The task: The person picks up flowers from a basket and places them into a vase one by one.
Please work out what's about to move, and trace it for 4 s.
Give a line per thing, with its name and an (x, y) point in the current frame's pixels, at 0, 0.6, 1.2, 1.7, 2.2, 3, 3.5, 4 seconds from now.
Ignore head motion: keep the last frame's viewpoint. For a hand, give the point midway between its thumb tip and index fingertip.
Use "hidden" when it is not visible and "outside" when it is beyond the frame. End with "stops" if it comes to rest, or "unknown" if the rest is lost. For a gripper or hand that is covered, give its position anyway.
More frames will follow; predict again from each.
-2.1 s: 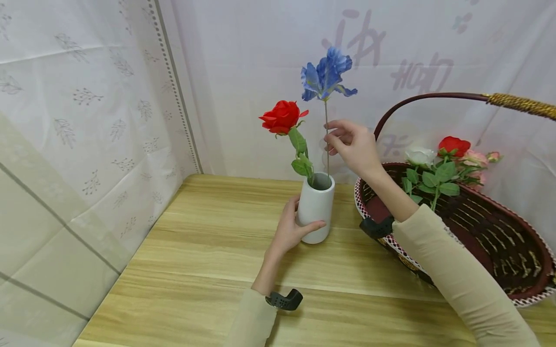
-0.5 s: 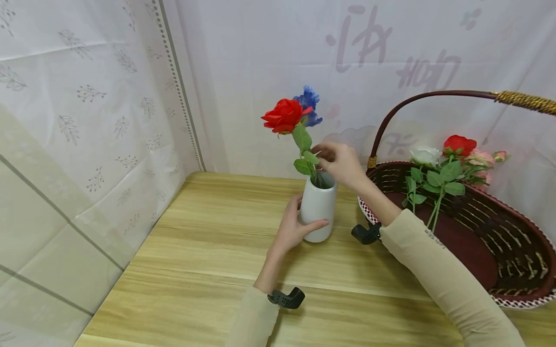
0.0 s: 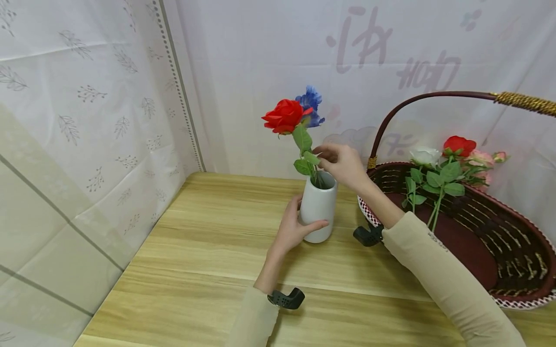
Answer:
right hand: (311, 156) (315, 158) (326, 163) (340, 170) (358, 177) (405, 170) (426, 173) (437, 177)

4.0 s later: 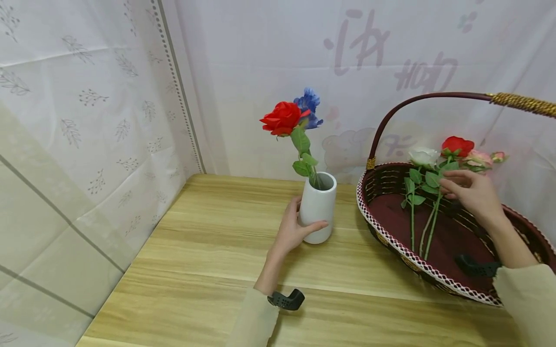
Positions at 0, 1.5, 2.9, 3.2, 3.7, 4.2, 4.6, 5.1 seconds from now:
red rose with leafy stem: (449, 167) (449, 167) (456, 170) (462, 163) (480, 153) (492, 144) (487, 143) (461, 152)
right hand: (435, 177) (436, 205) (442, 194) (442, 186) (459, 172) (471, 162) (461, 162) (437, 176)

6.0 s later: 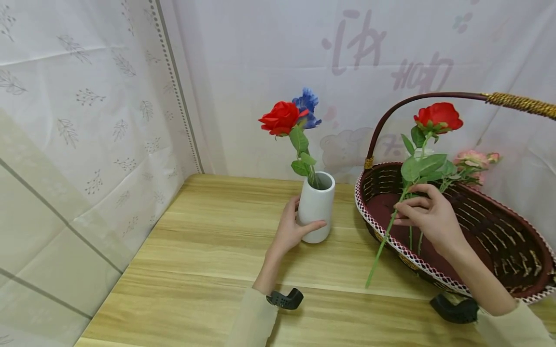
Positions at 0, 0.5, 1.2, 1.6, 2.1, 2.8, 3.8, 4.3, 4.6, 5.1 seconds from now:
red rose with leafy stem: (417, 167) (405, 164) (402, 138) (409, 107) (420, 81) (440, 72) (387, 93) (364, 107) (353, 114) (345, 123)
right hand: (397, 198) (385, 197) (384, 172) (385, 143) (389, 118) (396, 104) (359, 123) (344, 136) (337, 142) (329, 151)

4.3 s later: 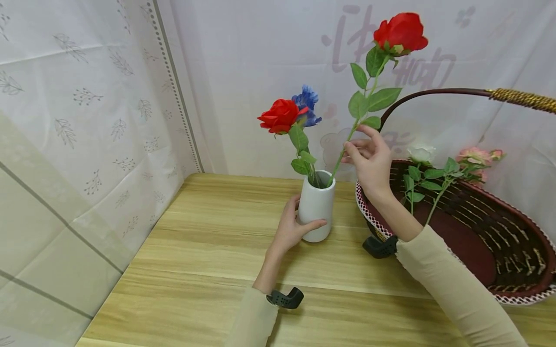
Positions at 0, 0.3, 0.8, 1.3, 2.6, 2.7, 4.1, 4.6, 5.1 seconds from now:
red rose with leafy stem: (365, 104) (354, 112) (346, 121) (334, 126) (331, 131) stops
right hand: (345, 134) (337, 141) (330, 149) (322, 157) (317, 170) (318, 169) (338, 180) (359, 176) (386, 170)

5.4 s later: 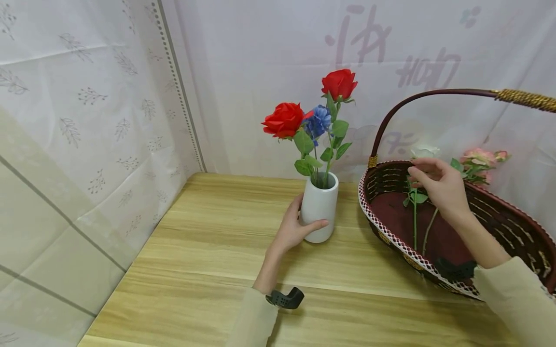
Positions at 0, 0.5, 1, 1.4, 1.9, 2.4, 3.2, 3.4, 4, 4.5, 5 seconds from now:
pink flower sprig: (465, 171) (465, 171) (465, 171) (465, 171) (465, 171) (465, 171) (464, 172) (465, 170) (470, 162) (481, 147) (493, 133)
right hand: (405, 166) (425, 164) (443, 167) (446, 174) (449, 187) (441, 194) (444, 191) (444, 188) (446, 178) (457, 165) (468, 152)

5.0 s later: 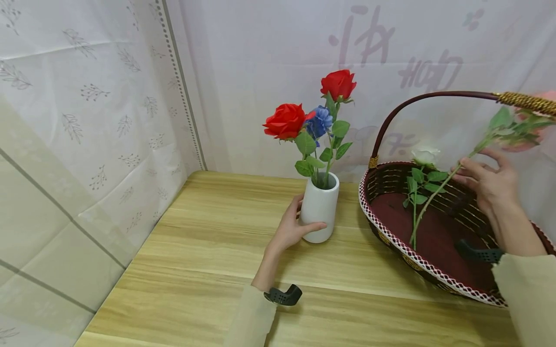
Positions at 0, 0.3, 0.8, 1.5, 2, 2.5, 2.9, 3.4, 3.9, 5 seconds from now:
pink flower sprig: (491, 136) (496, 134) (480, 137) (453, 146) (433, 157) (416, 162) (406, 163) (398, 163) (415, 137) (465, 69)
right hand: (468, 154) (472, 150) (458, 151) (428, 164) (409, 176) (389, 186) (377, 191) (366, 195) (380, 170) (427, 92)

